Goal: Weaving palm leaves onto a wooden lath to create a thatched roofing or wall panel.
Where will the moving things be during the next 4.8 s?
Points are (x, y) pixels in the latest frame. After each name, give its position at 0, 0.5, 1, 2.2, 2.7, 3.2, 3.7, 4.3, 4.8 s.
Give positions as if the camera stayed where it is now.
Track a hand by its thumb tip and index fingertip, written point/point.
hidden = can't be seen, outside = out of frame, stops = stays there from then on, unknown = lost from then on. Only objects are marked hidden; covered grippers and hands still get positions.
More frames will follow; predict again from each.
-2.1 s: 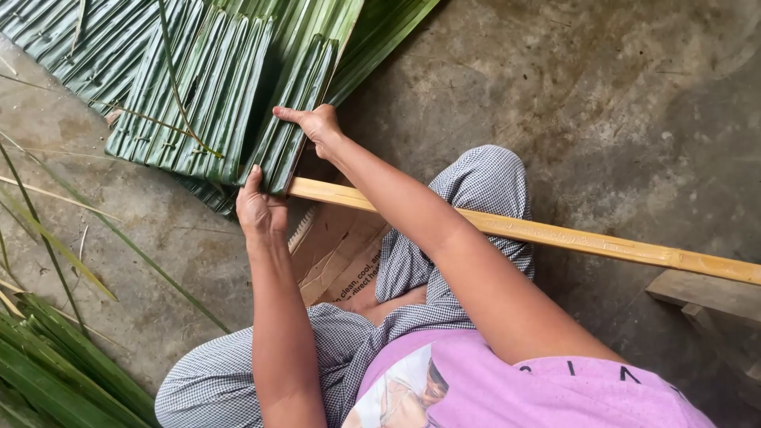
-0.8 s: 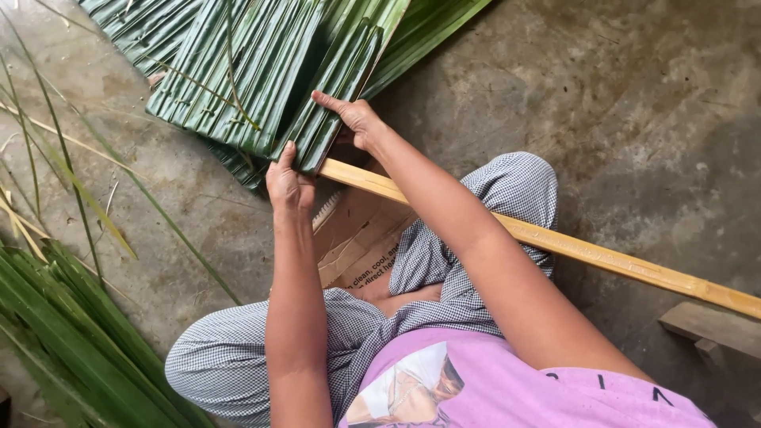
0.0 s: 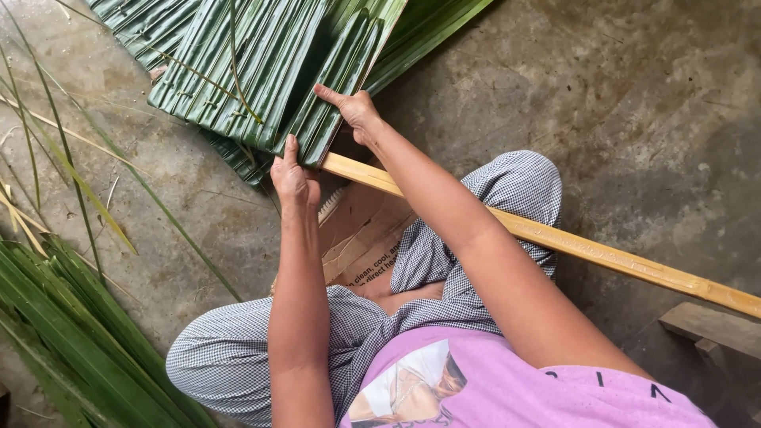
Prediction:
folded green palm leaf: (337, 86) (333, 85) (338, 85) (339, 98) stops
left hand: (289, 138)/(288, 139) (287, 138)/(288, 138) (288, 138)/(290, 139) (268, 138)/(285, 143) (267, 146)/(275, 145) (272, 145)/(274, 142) (275, 137)/(283, 141) (266, 143)/(278, 145) (253, 154)/(272, 152)
right hand: (311, 87)/(331, 99) (311, 87)/(330, 96) (306, 85)/(329, 98) (318, 96)/(335, 115) stops

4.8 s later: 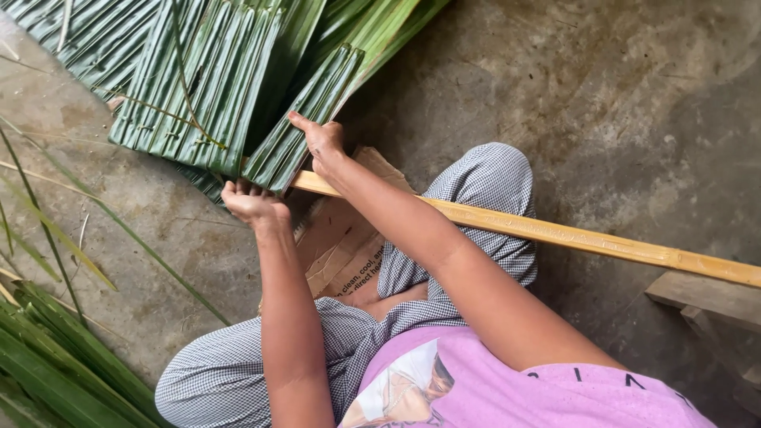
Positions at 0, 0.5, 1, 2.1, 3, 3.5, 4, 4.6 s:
folded green palm leaf: (306, 115) (311, 120) (299, 108) (302, 106) (288, 107) (292, 106) (286, 104) (280, 99)
left hand: (222, 177)/(242, 172) (206, 156)/(172, 163) (205, 152)/(169, 160) (214, 154)/(182, 159) (140, 415)/outside (54, 351)/(2, 358) (135, 307)/(113, 296) (227, 161)/(236, 166)
right hand: (281, 114)/(304, 128) (282, 114)/(305, 125) (277, 105)/(300, 114) (284, 99)/(301, 112) (271, 104)/(278, 112) (274, 103)/(281, 109) (268, 103)/(276, 111) (262, 100)/(268, 103)

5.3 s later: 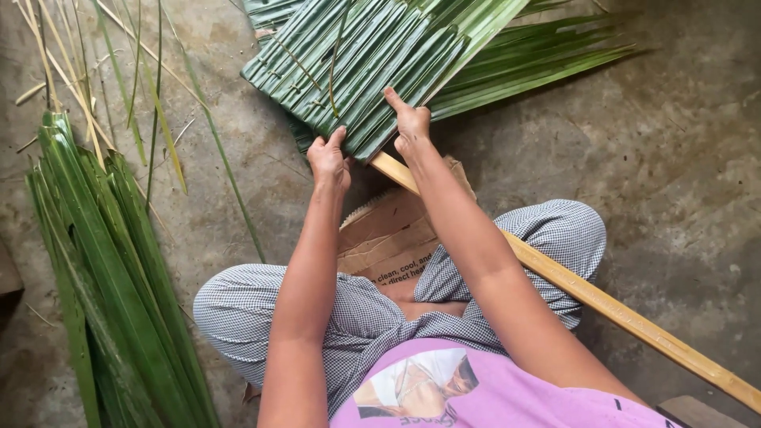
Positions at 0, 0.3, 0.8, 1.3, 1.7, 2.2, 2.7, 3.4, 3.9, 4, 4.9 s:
thin palm stitching strip: (287, 49) (287, 49) (287, 49) (287, 49) (287, 49) (287, 49) (287, 49) (287, 49) (292, 48) (292, 46) (265, 86)
left hand: (342, 125)/(336, 129) (345, 126)/(338, 130) (348, 125)/(337, 131) (352, 127)/(341, 131) (355, 129)/(345, 134) (355, 127)/(350, 135) (354, 127)/(349, 136) (336, 124)/(339, 153) (316, 81)/(312, 86) (314, 79)/(313, 86) (309, 115)/(307, 118)
right hand: (381, 85)/(396, 102) (374, 84)/(391, 98) (378, 87)/(394, 98) (376, 88)/(406, 107) (382, 89)/(406, 106) (378, 89)/(401, 104) (372, 111)/(382, 124) (366, 113)/(380, 120) (363, 117)/(367, 117) (365, 119)/(364, 115) (359, 112)/(371, 119)

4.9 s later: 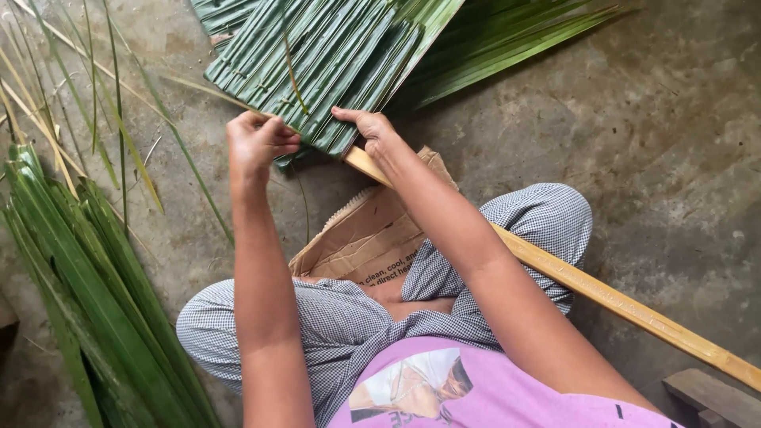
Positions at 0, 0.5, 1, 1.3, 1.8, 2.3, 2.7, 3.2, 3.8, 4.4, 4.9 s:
stitched palm thatch panel: (304, 57) (303, 58) (303, 58) (302, 59) (300, 59) (300, 58) (301, 58) (298, 58) (280, 59) stops
thin palm stitching strip: (220, 95) (232, 78) (243, 81) (240, 75) (246, 70) (243, 59) (241, 66) (273, 86) (281, 137) (287, 148) (292, 168)
left hand: (277, 118)/(276, 121) (298, 108)/(302, 112) (302, 106)/(305, 111) (303, 108)/(305, 112) (308, 112)/(307, 115) (315, 116)/(313, 120) (317, 116)/(311, 122) (320, 115)/(312, 120) (315, 130)/(317, 123) (300, 157)/(305, 146) (329, 150)/(321, 136)
right hand: (330, 108)/(344, 113) (328, 106)/(343, 112) (325, 105)/(341, 113) (325, 108)/(340, 114) (326, 105)/(340, 111) (322, 107)/(339, 112) (322, 106)/(339, 111) (321, 104)/(340, 108) (326, 98)/(324, 95) stops

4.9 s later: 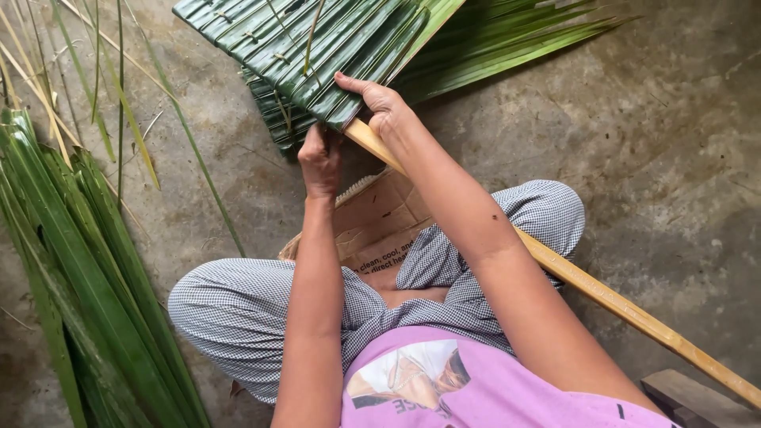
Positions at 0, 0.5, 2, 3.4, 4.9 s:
thin palm stitching strip: (297, 149) (306, 173) (305, 176) (268, 60) (259, 20)
left hand: (335, 134)/(328, 119) (342, 131)/(330, 111) (341, 122)/(344, 127) (328, 97)/(328, 97) outside
right hand: (336, 79)/(336, 79) (339, 78)/(338, 81) (329, 77)/(347, 84) (327, 93)/(348, 105) (333, 102)/(333, 99)

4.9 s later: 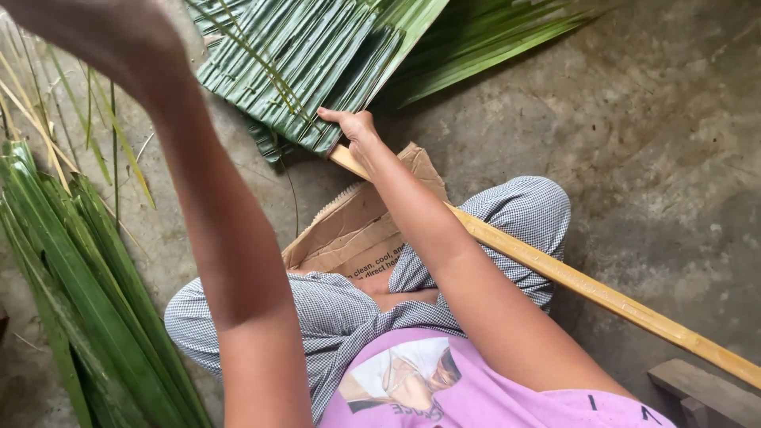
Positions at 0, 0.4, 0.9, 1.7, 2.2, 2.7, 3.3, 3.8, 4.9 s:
folded green palm leaf: (360, 86) (360, 87) (362, 89) (355, 92) (362, 90) (359, 89) (354, 90) (355, 86) (354, 100)
long yellow bamboo lath: (546, 266) (544, 266) (544, 270) (539, 267) (544, 275) (550, 278) (558, 279) stops
thin palm stitching strip: (244, 48) (253, 56) (259, 77) (251, 76) (259, 77) (231, 56) (243, 57) (236, 67) (265, 77)
thin palm stitching strip: (252, 48) (252, 48) (252, 48) (252, 48) (252, 48) (281, 35) (365, 17) (317, 36) (385, 36)
left hand: outside (224, 70)/(228, 66) (257, 79)/(257, 85) (259, 100)/(244, 86) (319, 141)/(314, 138) (315, 134)/(313, 142) (301, 115)/(300, 109) (315, 135)/(316, 133) (291, 118)/(296, 100)
right hand: (323, 118)/(323, 115) (323, 119)/(323, 115) (323, 120)/(323, 116) (320, 122)/(319, 119) (308, 116)/(327, 124) (308, 120)/(324, 129) (310, 118)/(328, 127) (310, 117)/(327, 127) (314, 124)/(331, 129)

